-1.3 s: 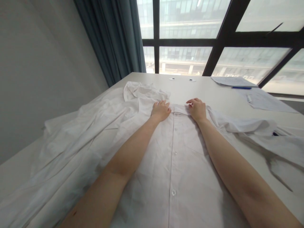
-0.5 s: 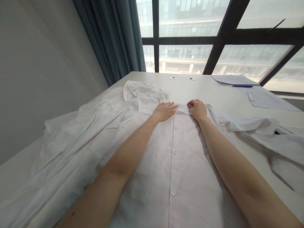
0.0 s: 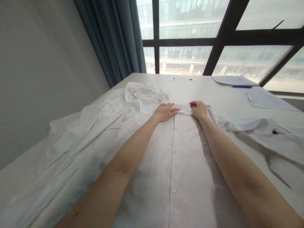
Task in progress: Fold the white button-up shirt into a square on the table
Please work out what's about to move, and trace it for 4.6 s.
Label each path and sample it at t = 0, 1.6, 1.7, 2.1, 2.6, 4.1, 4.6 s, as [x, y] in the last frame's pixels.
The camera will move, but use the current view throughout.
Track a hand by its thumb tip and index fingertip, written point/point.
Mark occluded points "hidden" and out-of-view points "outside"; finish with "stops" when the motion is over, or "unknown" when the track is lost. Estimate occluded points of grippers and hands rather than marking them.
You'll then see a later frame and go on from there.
white button-up shirt: [173, 157] [172, 152] [173, 153] [173, 160] [174, 170] [174, 172] [174, 176]
left hand: [177, 112]/[180, 109] [166, 193]/[174, 174] [164, 193]/[173, 175] [163, 191]/[173, 176] [162, 192]/[172, 173] [175, 184]/[175, 177] [110, 173]/[120, 181]
right hand: [194, 106]/[189, 104] [294, 137]/[289, 135] unknown

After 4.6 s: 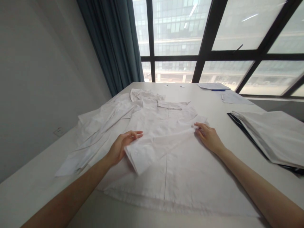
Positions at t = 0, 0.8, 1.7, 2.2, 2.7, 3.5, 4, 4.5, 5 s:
left hand: [132, 133]/[136, 141] [150, 171]/[150, 163] [144, 152]/[150, 147] [144, 149]/[150, 143] [144, 151]/[151, 145] [132, 140]/[140, 140] [137, 144]/[142, 142] [140, 145]/[144, 141] [148, 170]/[143, 164]
right hand: [197, 130]/[194, 126] [200, 131]/[194, 128] [208, 126]/[206, 119] [207, 116]/[206, 115] [192, 119]/[189, 116] [199, 107]/[197, 106] [194, 114]/[196, 115] [196, 115]/[196, 115] [191, 113]/[192, 111]

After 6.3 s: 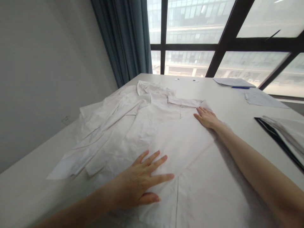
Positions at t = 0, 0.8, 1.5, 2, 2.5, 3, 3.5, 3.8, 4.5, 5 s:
right hand: [194, 114]/[196, 108] [199, 111]/[194, 105] [199, 111]/[194, 108] [202, 111]/[197, 107] [202, 111]/[195, 107] [201, 108]/[198, 109] [201, 108]/[199, 108] [201, 109]/[198, 107] [197, 110]/[195, 108] [176, 145]/[169, 135]

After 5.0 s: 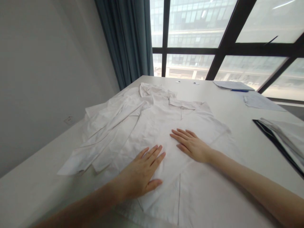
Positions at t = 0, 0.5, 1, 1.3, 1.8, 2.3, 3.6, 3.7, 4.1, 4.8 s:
left hand: [159, 179]/[166, 156] [159, 179]/[166, 157] [159, 180]/[165, 157] [160, 181]/[165, 157] [161, 180]/[165, 156] [149, 148]/[149, 148] [155, 158]/[154, 160] [155, 161]/[154, 162] [149, 169]/[147, 169] [149, 170]/[143, 174]
right hand: [178, 145]/[171, 135] [196, 118]/[196, 113] [199, 111]/[200, 109] [198, 115]/[196, 110] [207, 134]/[203, 126] [217, 130]/[213, 126] [176, 180]/[172, 179] stops

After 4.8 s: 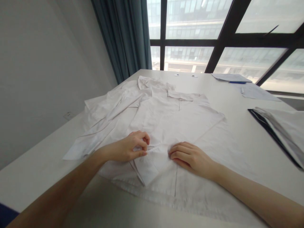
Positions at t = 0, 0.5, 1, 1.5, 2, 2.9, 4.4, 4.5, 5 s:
left hand: [149, 153]/[143, 157] [145, 145]/[141, 144] [148, 152]/[138, 151] [155, 155]/[156, 148] [160, 174]/[168, 152] [160, 186]/[169, 153] [104, 111]/[102, 115] [105, 106]/[104, 106] [152, 115]/[158, 113]
right hand: [173, 162]/[170, 161] [173, 162]/[170, 162] [173, 162]/[169, 160] [176, 154]/[170, 154] [179, 140]/[170, 132] [198, 104]/[198, 101] [218, 129]/[214, 125] [218, 129]/[214, 124] [198, 139]/[191, 128]

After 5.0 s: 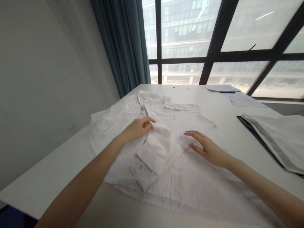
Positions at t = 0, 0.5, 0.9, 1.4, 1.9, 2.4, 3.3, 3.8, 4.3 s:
left hand: [149, 125]/[154, 123] [143, 119]/[144, 112] [142, 118]/[145, 112] [143, 119]/[145, 112] [143, 119]/[145, 113] [143, 118]/[145, 113] [143, 117]/[145, 113] [143, 117]/[145, 113] [140, 114]/[144, 113]
right hand: [190, 145]/[183, 136] [156, 161]/[151, 159] [155, 172]/[147, 160] [153, 174]/[149, 165] [170, 139]/[163, 133] [197, 120]/[192, 118] [210, 114]/[208, 110] [222, 146]/[221, 146] [224, 157]/[220, 158]

